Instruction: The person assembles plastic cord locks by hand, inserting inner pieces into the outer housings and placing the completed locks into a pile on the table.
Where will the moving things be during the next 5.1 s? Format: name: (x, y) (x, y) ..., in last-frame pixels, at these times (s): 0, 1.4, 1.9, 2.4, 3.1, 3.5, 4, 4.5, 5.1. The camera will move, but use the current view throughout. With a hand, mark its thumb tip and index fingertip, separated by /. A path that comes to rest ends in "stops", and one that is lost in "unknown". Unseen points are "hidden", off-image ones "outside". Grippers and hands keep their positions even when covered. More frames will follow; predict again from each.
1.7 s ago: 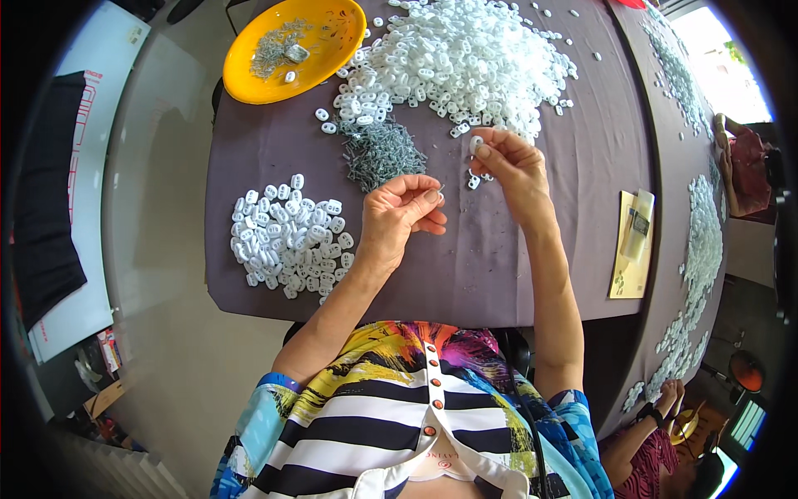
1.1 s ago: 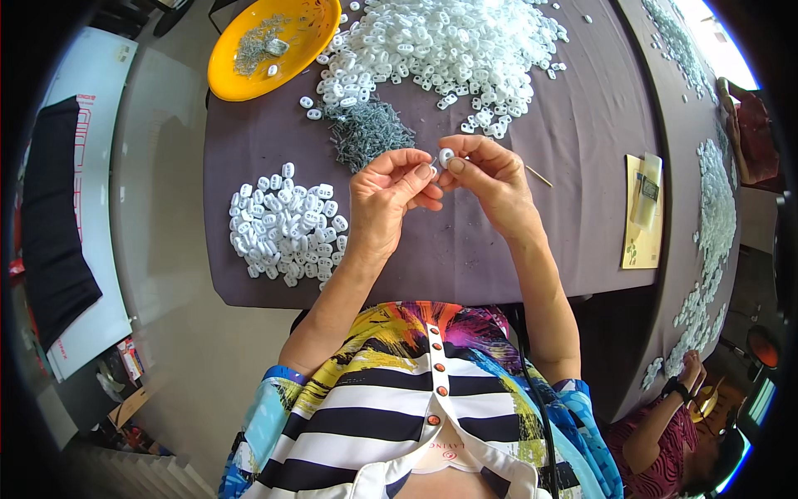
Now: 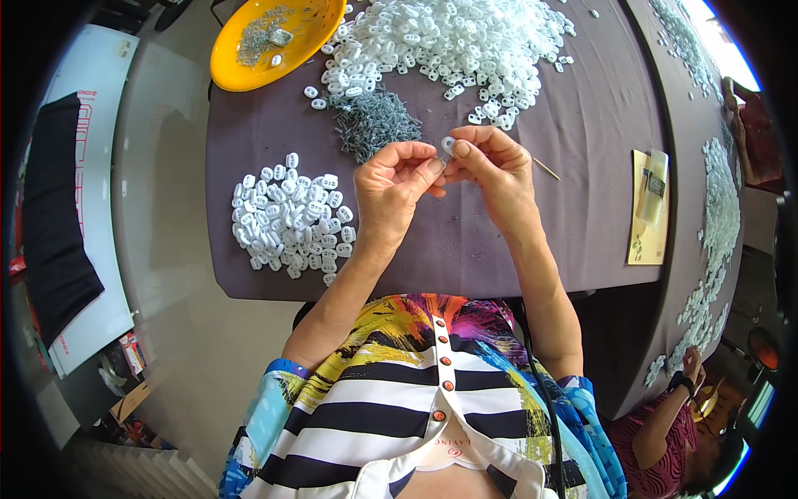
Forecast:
white oval cord lock housing: (449, 145) (454, 138) (459, 130) (489, 123) (488, 120) (487, 122) (478, 124) (488, 117) (493, 114)
small grey inner piece: (443, 157) (450, 138) hidden hidden hidden hidden hidden hidden hidden
left hand: (438, 157)/(435, 152) (442, 139)/(443, 129) (454, 132)/(453, 121) (480, 123)/(479, 114) (479, 115)/(483, 112) (475, 127)/(478, 121) (473, 130)/(469, 120) (479, 119)/(475, 113) (484, 115)/(481, 112)
right hand: (460, 145)/(454, 135) (458, 148)/(455, 128) (465, 140)/(462, 121) (497, 130)/(492, 114) (496, 127)/(491, 110) (494, 127)/(489, 116) (487, 131)/(483, 120) (483, 133)/(489, 110) (494, 128)/(496, 107)

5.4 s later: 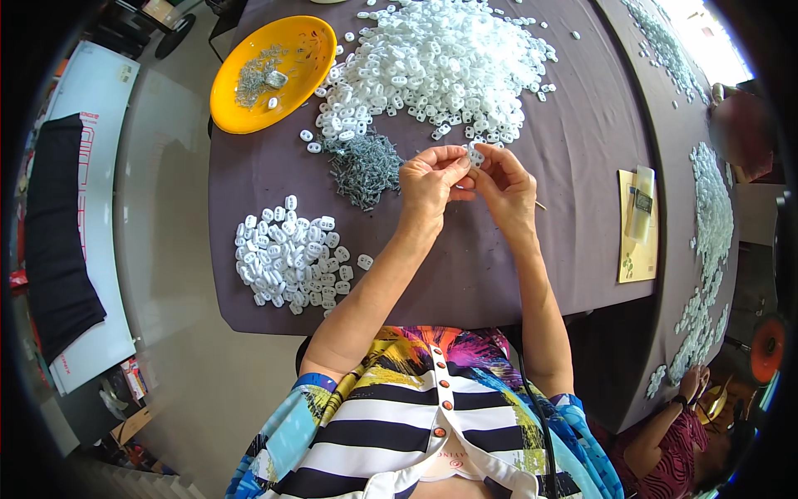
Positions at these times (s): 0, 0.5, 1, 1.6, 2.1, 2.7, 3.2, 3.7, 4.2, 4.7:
white oval cord lock housing: (475, 155) (457, 164) (465, 156) (491, 156) (485, 157) (486, 158) (482, 161) (478, 160) stops
left hand: (465, 155)/(464, 152) (451, 158)/(454, 156) (460, 157)/(459, 149) (488, 160)/(484, 153) (485, 162)/(476, 152) (483, 166)/(479, 160) (476, 166)/(477, 166) (470, 163)/(473, 164) stops
right hand: (474, 169)/(477, 148) (457, 178)/(457, 152) (472, 163)/(467, 144) (503, 161)/(496, 148) (495, 161)/(492, 151) (494, 163)/(492, 150) (491, 165)/(488, 155) (486, 165)/(484, 156) stops

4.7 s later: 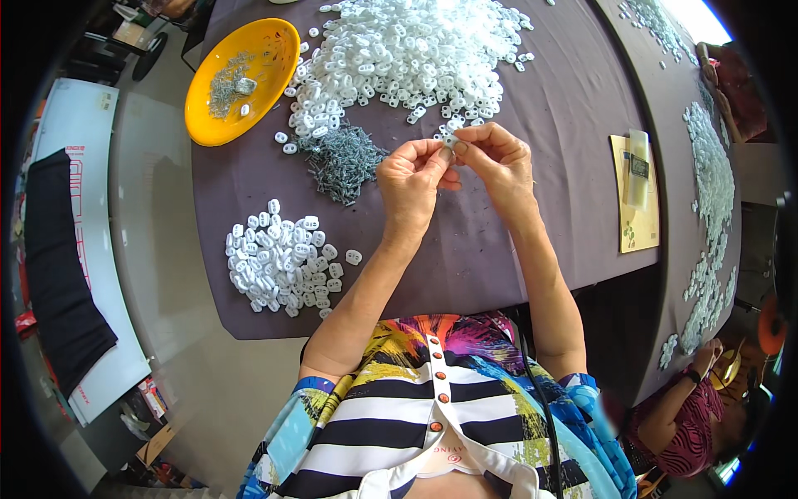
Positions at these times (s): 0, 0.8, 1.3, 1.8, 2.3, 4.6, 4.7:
white oval cord lock housing: (450, 141) (445, 140) (441, 139) (441, 141) (442, 141) (441, 154) (441, 154)
left hand: (447, 145)/(449, 146) (436, 144)/(439, 145) (437, 143)/(440, 143) (438, 145)/(441, 145) (435, 143)/(442, 145) (429, 153)/(434, 154) (429, 153)/(435, 154)
right hand: (460, 142)/(457, 135) (460, 140)/(459, 133) (455, 142)/(455, 137) (453, 144)/(451, 138) (455, 143)/(452, 138) (447, 165)/(449, 138) (448, 165)/(450, 137)

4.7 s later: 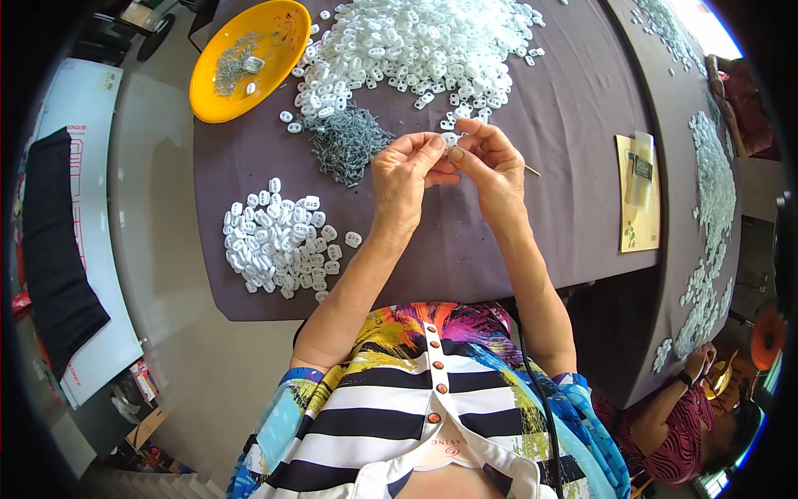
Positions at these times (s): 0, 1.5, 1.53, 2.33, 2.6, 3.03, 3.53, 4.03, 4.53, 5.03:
white oval cord lock housing: (449, 140) (445, 124) stops
left hand: (437, 138)/(442, 139) (430, 123)/(439, 129) (431, 124)/(439, 129) (434, 124)/(438, 131) (434, 123)/(438, 131) (435, 124)/(442, 131) (432, 121)/(438, 129) stops
right hand: (455, 151)/(458, 123) (452, 132)/(458, 118) (451, 132)/(458, 118) (451, 135)/(458, 120) (452, 135)/(459, 119) (451, 132)/(460, 122) stops

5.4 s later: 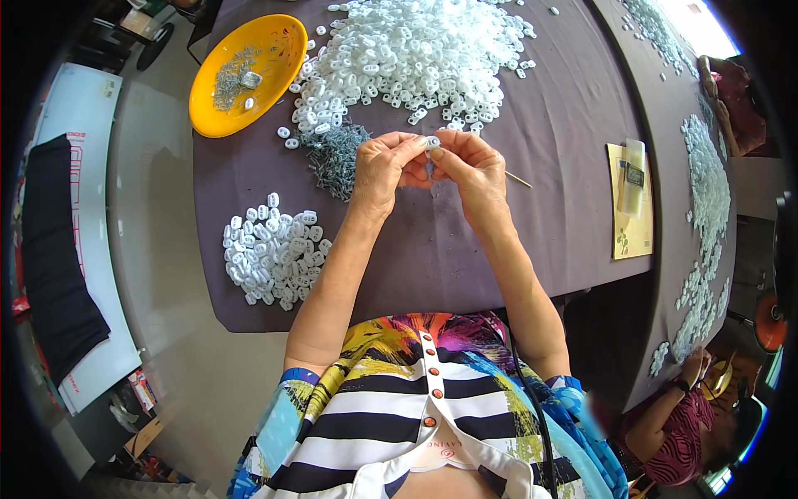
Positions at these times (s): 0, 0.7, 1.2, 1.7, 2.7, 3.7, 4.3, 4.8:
white oval cord lock housing: (431, 142) (433, 146) (430, 143) (430, 154) stops
left hand: (421, 138)/(428, 144) (422, 141)/(428, 139) (421, 139)/(426, 137) (421, 145)/(415, 137) (425, 148)/(423, 143) (425, 152)/(424, 148) (421, 154)/(419, 149) (425, 160)/(425, 153)
right hand: (436, 150)/(436, 136) (438, 154)/(442, 139) (433, 153)/(435, 131) (429, 164)/(425, 139) (432, 167)/(428, 145) stops

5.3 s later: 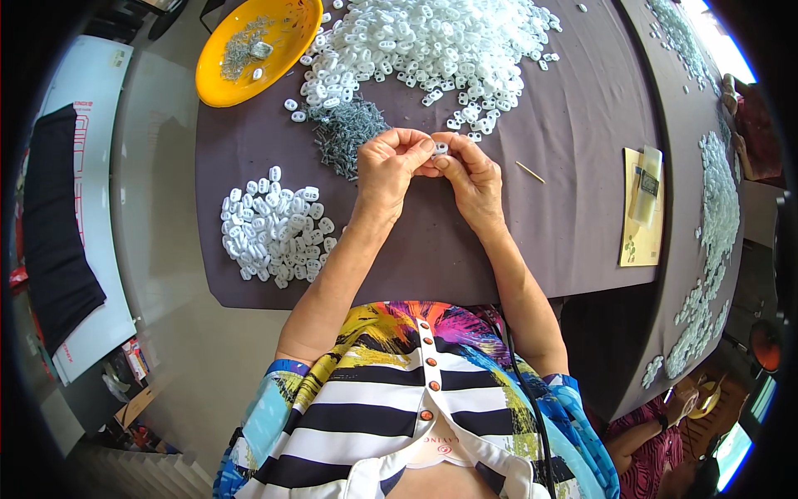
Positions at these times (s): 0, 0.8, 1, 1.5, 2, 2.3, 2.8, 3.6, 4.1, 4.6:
white oval cord lock housing: (440, 148) (445, 146) (446, 147) (446, 151) (438, 145) (435, 146) (269, 211) hidden hidden hidden
small heap of assembled white cord locks: (274, 228) (274, 228) (274, 228) (274, 228) (274, 228) (274, 228) (274, 228) (261, 241) (254, 233) (249, 224)
left hand: (430, 140)/(432, 140) (433, 140)/(433, 139) (433, 142)/(433, 140) (433, 146)/(432, 144) (427, 139)/(429, 137) (423, 142)/(425, 140) (263, 207)/(265, 203) (327, 284)/(240, 255) (306, 252)/(225, 237) (283, 240)/(216, 218)
right hand: (437, 159)/(436, 141) (440, 155)/(441, 140) (441, 156)/(442, 140) (441, 156)/(442, 144) (439, 156)/(438, 131) (433, 159)/(434, 133) (424, 170)/(418, 158) (333, 230)/(309, 175) (302, 226)/(271, 183) (273, 209)/(259, 173)

